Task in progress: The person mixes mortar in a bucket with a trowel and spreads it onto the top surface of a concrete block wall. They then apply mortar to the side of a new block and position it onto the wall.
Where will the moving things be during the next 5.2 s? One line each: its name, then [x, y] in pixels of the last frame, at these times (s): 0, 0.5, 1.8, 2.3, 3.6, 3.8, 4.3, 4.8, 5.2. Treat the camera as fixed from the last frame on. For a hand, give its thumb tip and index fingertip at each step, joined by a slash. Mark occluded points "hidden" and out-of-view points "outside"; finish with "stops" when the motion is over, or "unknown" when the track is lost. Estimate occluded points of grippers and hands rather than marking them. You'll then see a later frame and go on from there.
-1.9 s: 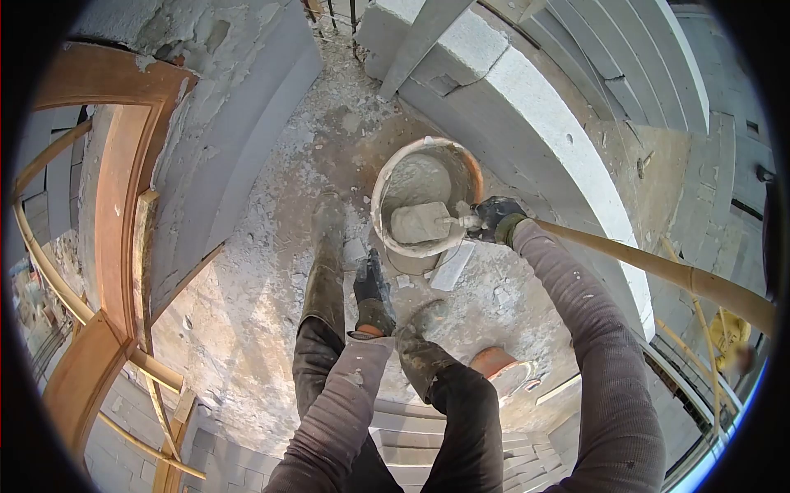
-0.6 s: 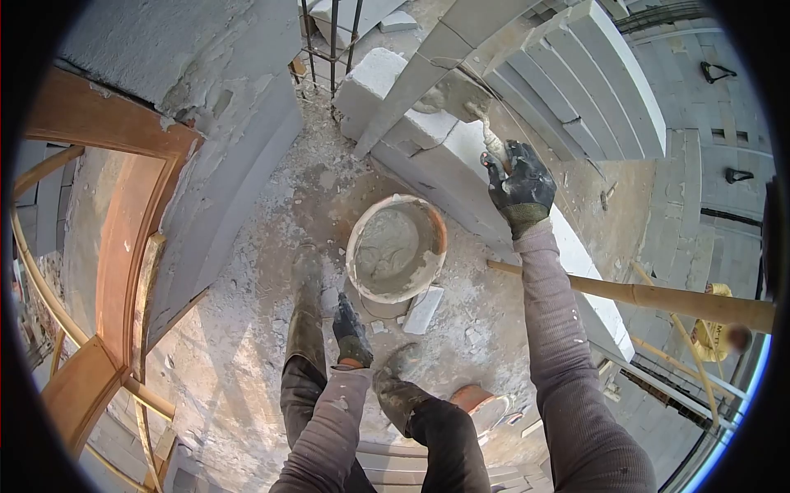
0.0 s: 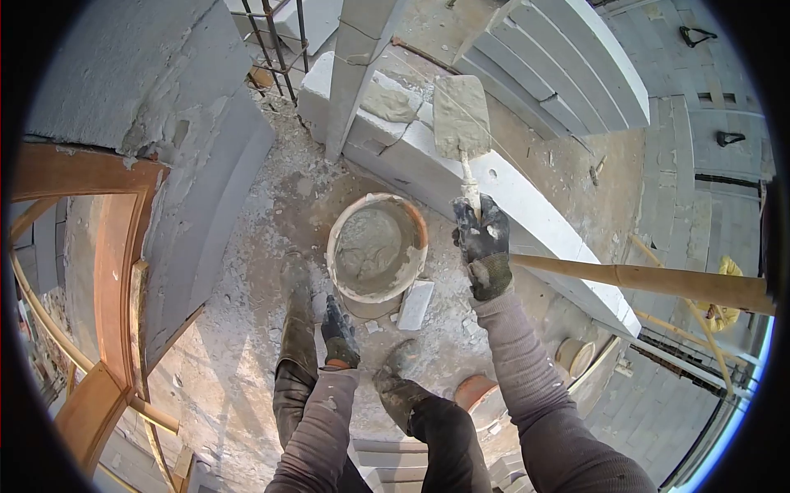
mortar trowel with wooden handle: [462, 129] [424, 135] [470, 153] [478, 260] [374, 274] [402, 268] [523, 214] [521, 214] [462, 192]
right hand: [460, 199]/[464, 196] [401, 191]/[394, 189] [458, 168]/[441, 174] [472, 311]/[458, 311] [419, 294]/[418, 292] [438, 314]/[432, 315] [492, 268]/[503, 271] [472, 264]/[496, 259] [432, 244]/[457, 239]

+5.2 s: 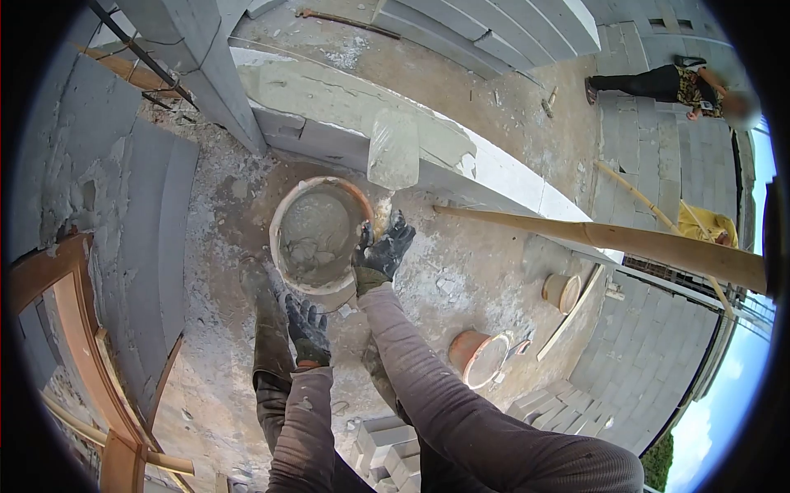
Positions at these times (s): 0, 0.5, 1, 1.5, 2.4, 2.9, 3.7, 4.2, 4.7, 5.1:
mortar trowel with wooden handle: [393, 158] [443, 213] [337, 246] [317, 258] [341, 224] [220, 63] [311, 73] [325, 245] [316, 260] [338, 296]
right hand: [372, 222]/[398, 210] [384, 251]/[413, 244] [373, 295]/[379, 277] [333, 264]/[337, 263] [392, 275]/[388, 272] [297, 97]/[316, 60] [356, 140]/[369, 113] [351, 272]/[356, 262] [360, 259]/[361, 246] [401, 324]/[389, 321]

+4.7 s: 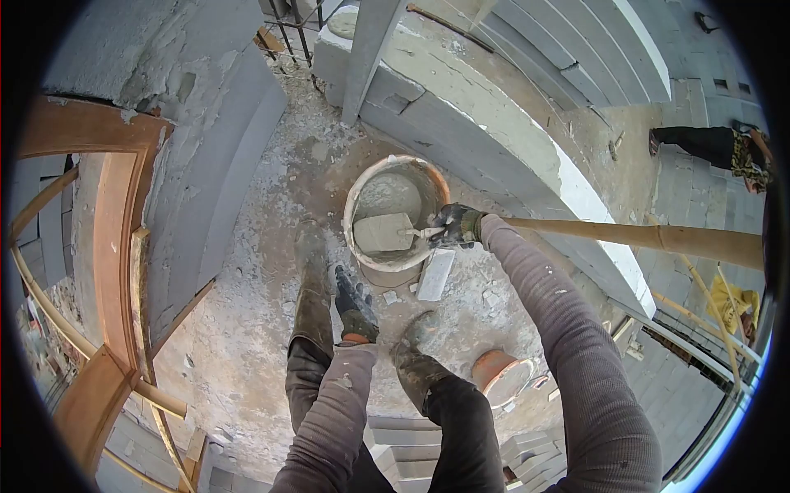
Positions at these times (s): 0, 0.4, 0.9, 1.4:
mortar trowel with wooden handle: [390, 232] [412, 267] [597, 283] [606, 209]
left hand: [340, 274]/[342, 267] [330, 269]/[344, 258] [403, 382]/[381, 356] [411, 393]/[387, 363]
right hand: [435, 240]/[437, 230] [465, 310]/[453, 305] [593, 335]/[587, 336] [609, 252]/[613, 242]

